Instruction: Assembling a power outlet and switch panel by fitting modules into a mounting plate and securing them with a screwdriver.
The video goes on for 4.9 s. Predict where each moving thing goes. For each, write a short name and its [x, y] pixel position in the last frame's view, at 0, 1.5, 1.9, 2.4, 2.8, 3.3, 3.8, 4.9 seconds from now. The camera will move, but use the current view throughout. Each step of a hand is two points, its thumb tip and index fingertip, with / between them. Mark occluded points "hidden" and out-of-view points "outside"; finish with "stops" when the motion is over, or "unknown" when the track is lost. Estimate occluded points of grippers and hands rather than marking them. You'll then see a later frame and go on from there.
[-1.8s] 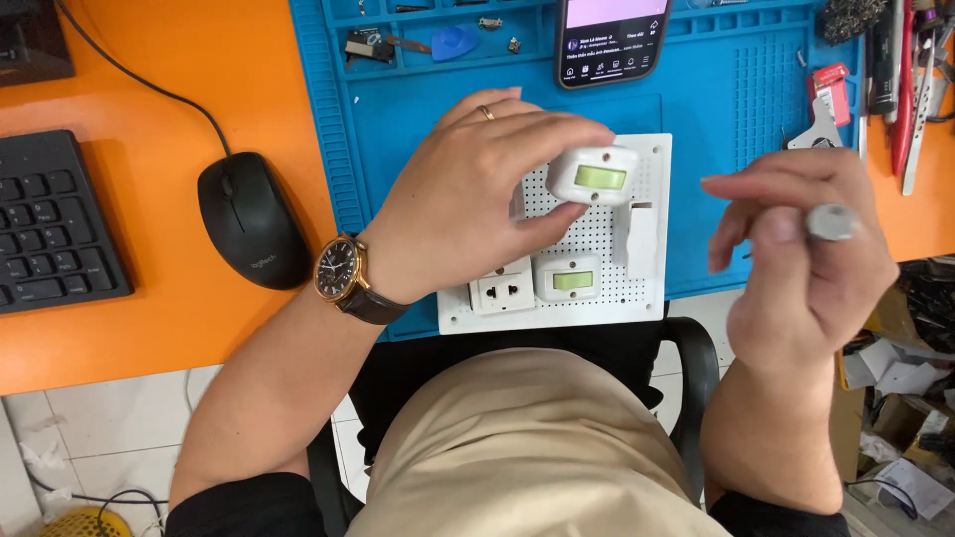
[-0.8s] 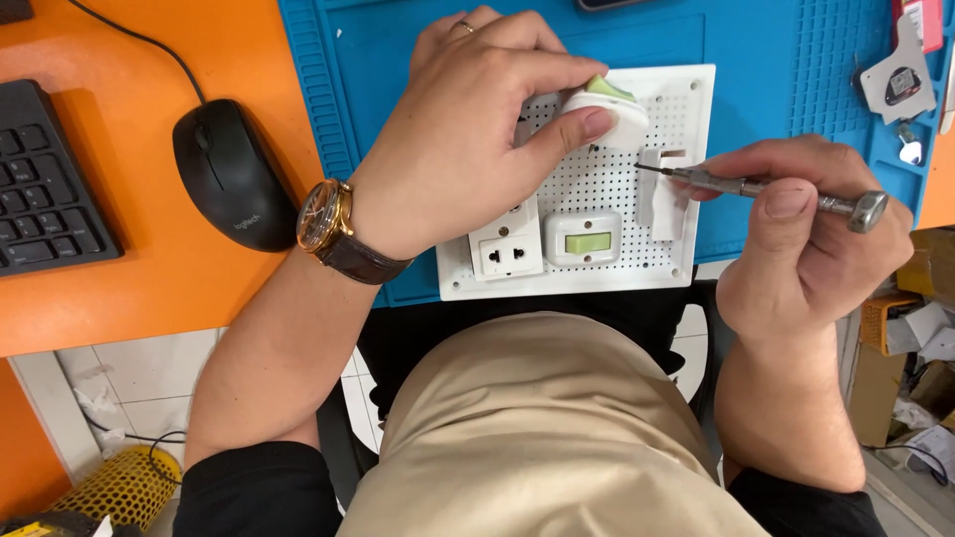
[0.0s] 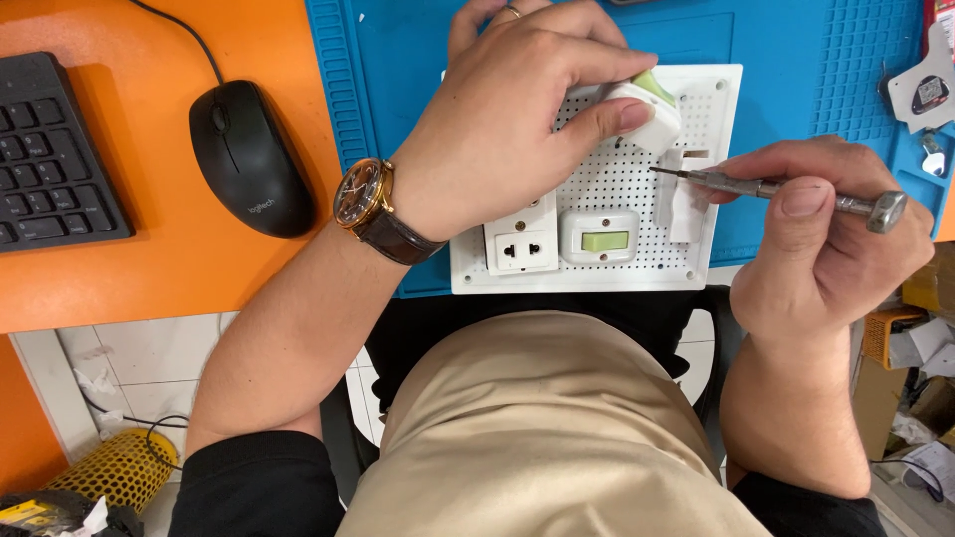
white switch module with green rocker: [646, 113] [659, 102] [685, 97] [661, 105] [664, 102] [661, 106] [663, 92] [648, 133]
silver metal screwdriver: [783, 192] [728, 226] [755, 235] [728, 227] [732, 235] [708, 231] [685, 242] [743, 227]
pair of small metal screws: hidden [660, 130] [680, 131] [659, 138] hidden hidden hidden hidden
left hand: [648, 110]/[656, 69] [643, 97]/[638, 116] [657, 150]/[683, 98] [658, 167]/[666, 115] [659, 154]/[672, 99] [658, 128]/[675, 88] [652, 111]/[675, 60] [637, 118]/[672, 73]
right hand: [806, 179]/[738, 171] [665, 139]/[686, 141] [695, 128]/[713, 125] [670, 130]/[683, 134] [684, 157]/[672, 133] [691, 148]/[671, 134] [684, 141]/[678, 123] [686, 153]/[712, 96]

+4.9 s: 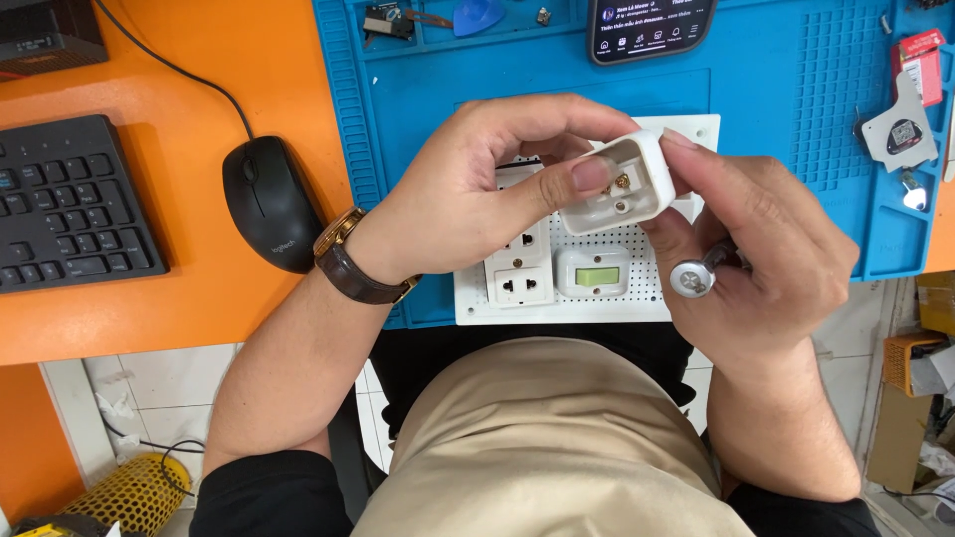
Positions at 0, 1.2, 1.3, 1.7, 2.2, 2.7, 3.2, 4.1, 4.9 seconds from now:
white switch module with green rocker: [616, 185] [550, 55] [567, 79] [598, 132] [647, 197] [647, 210] [657, 217] [660, 245] [663, 239]
silver metal screwdriver: [706, 267] [691, 119] [751, 117] [810, 135] [756, 256] [758, 275] [760, 288] [758, 293] [758, 313]
left hand: [601, 176]/[634, 134] [533, 72]/[540, 13] [552, 100]/[565, 38] [597, 150]/[611, 92] [630, 273]/[654, 147] [637, 262]/[661, 164] [648, 248]/[682, 185] [648, 313]/[671, 216] [640, 305]/[665, 223]
right hand: [653, 201]/[673, 152] [672, 134]/[690, 112] [733, 129]/[758, 97] [743, 129]/[761, 88] [652, 213]/[698, 148] [648, 234]/[710, 160] [669, 215]/[726, 199] [677, 290]/[703, 190] [684, 291]/[711, 222]

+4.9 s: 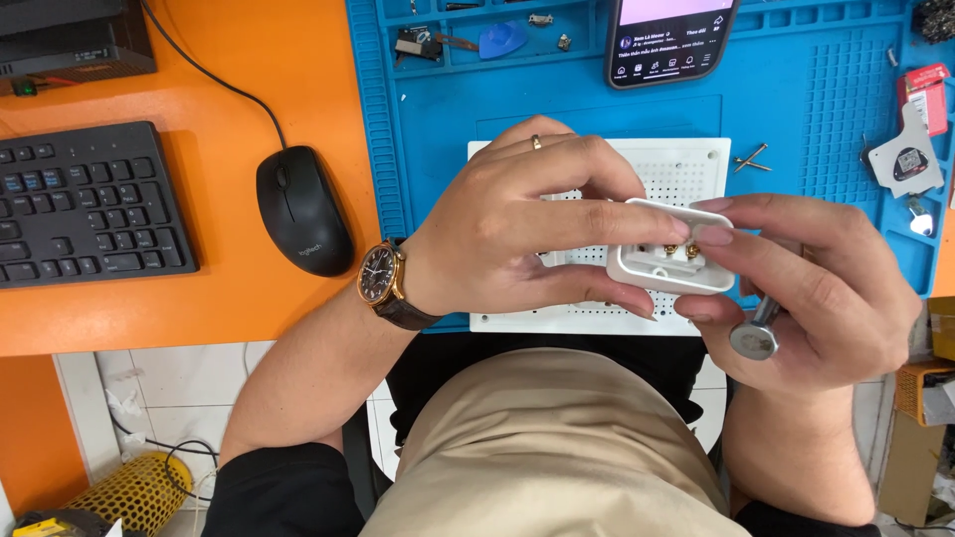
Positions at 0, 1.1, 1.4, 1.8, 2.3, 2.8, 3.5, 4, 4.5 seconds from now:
white switch module with green rocker: [671, 251] [676, 224] [671, 247] [682, 238] [691, 236] [688, 236] [693, 254] [690, 274] [691, 292]
silver metal screwdriver: [761, 324] [776, 309] [777, 339] [795, 313] [804, 314] [799, 316] [793, 340] [785, 360] [761, 366]
left hand: [649, 312]/[674, 234] [640, 202]/[693, 246] [667, 239]/[717, 242] [648, 296]/[681, 185] [644, 291]/[675, 186] [642, 289]/[673, 191] [628, 241]/[689, 231] [652, 295]/[672, 281] [638, 334]/[652, 347]
right hand: [690, 301]/[717, 236] [689, 247]/[748, 215] [709, 260]/[757, 255] [721, 256]/[746, 207] [741, 255]/[761, 203] [737, 255]/[760, 208] [721, 280]/[750, 247] [706, 303]/[761, 272] [711, 314]/[789, 375]

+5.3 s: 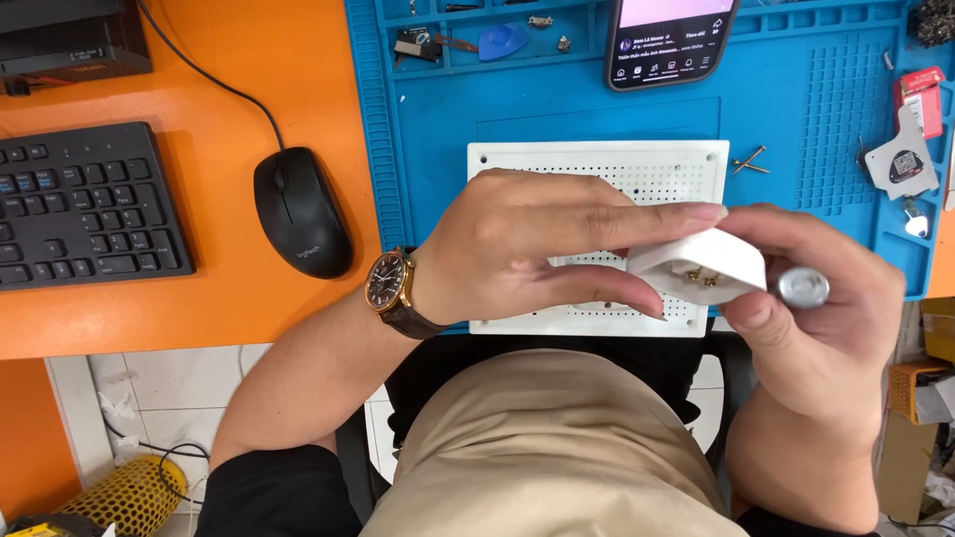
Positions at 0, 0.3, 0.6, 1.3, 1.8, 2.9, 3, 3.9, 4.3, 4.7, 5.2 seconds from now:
white switch module with green rocker: [698, 267] [692, 266] [689, 265] [686, 273] [680, 260] [677, 261] [677, 261] [648, 236] [649, 233] [652, 258] [650, 262]
silver metal screwdriver: [797, 286] [781, 248] [775, 243] [769, 243] [752, 242] [738, 237] [740, 236] [720, 292] [757, 335] [710, 353] [749, 342]
left hand: [662, 309]/[696, 223] [651, 313]/[682, 216] [654, 317]/[679, 215] [652, 315]/[673, 222] [656, 311]/[670, 211] [657, 314]/[673, 223] [658, 312]/[675, 222] [648, 284]/[694, 148] [655, 272]/[686, 180] [655, 261]/[690, 215] [655, 291]/[679, 221]
right hand: [742, 307]/[718, 226] [750, 292]/[696, 218] [751, 286]/[688, 214] [752, 299]/[682, 220] [751, 275]/[665, 210] [740, 268]/[646, 263] [742, 268]/[649, 261] [635, 311]/[683, 213] [674, 244]/[692, 229] [685, 289]/[715, 267] [660, 275]/[708, 269]

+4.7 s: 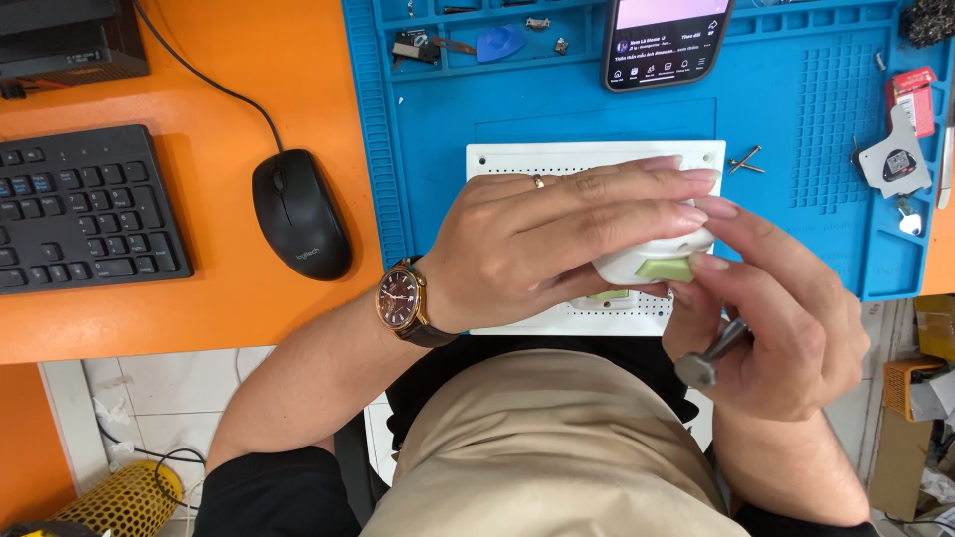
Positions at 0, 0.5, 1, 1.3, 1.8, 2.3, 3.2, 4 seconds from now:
white switch module with green rocker: [655, 258] [653, 262] [652, 255] [653, 253] [644, 243] [662, 235] [648, 194] [585, 113]
silver metal screwdriver: [713, 352] [752, 341] [736, 314] [729, 324] [744, 323] [784, 254] [788, 213] [697, 72]
left hand: [658, 261]/[693, 215] [658, 291]/[682, 221] [664, 289]/[683, 212] [663, 286]/[685, 206] [652, 299]/[669, 187] [642, 236]/[635, 217] [614, 212]/[623, 162] [551, 95]/[559, 115]
right hand: [688, 289]/[718, 267] [663, 274]/[710, 268] [701, 236]/[716, 249] [711, 246]/[705, 227] [681, 264]/[692, 205] [710, 258]/[684, 204] [694, 236]/[669, 165] [633, 122]/[587, 101]

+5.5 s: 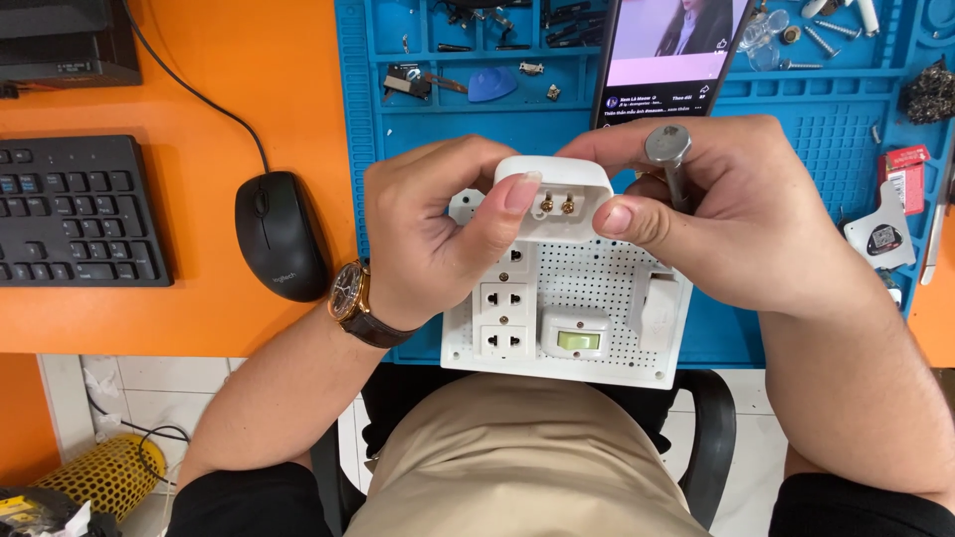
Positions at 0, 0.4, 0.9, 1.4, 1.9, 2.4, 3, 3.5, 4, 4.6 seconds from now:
white switch module with green rocker: [552, 198] [554, 199] [552, 201] [555, 206] [555, 208] [551, 211] [548, 219] [553, 212] [553, 207] [547, 203]
silver metal screwdriver: [673, 166] [673, 164] [665, 165] [667, 164] [669, 162] [661, 166] [656, 171] [651, 179] [654, 173] [659, 171]
left hand: [523, 183]/[523, 195] [530, 185]/[526, 195] [534, 196]/[528, 198] [534, 191]/[527, 203] [536, 192]/[524, 210] [538, 206]/[524, 205] [538, 211]/[520, 216] [535, 194]/[516, 215] [531, 192]/[520, 209] [522, 183]/[519, 217]
right hand: [600, 216]/[567, 174] [603, 216]/[569, 175] [602, 202]/[565, 174] [609, 216]/[571, 178] [609, 216]/[573, 180] [604, 213]/[576, 182] [603, 222]/[572, 193] [606, 219]/[553, 187] [614, 220]/[554, 185] [597, 216]/[564, 179]

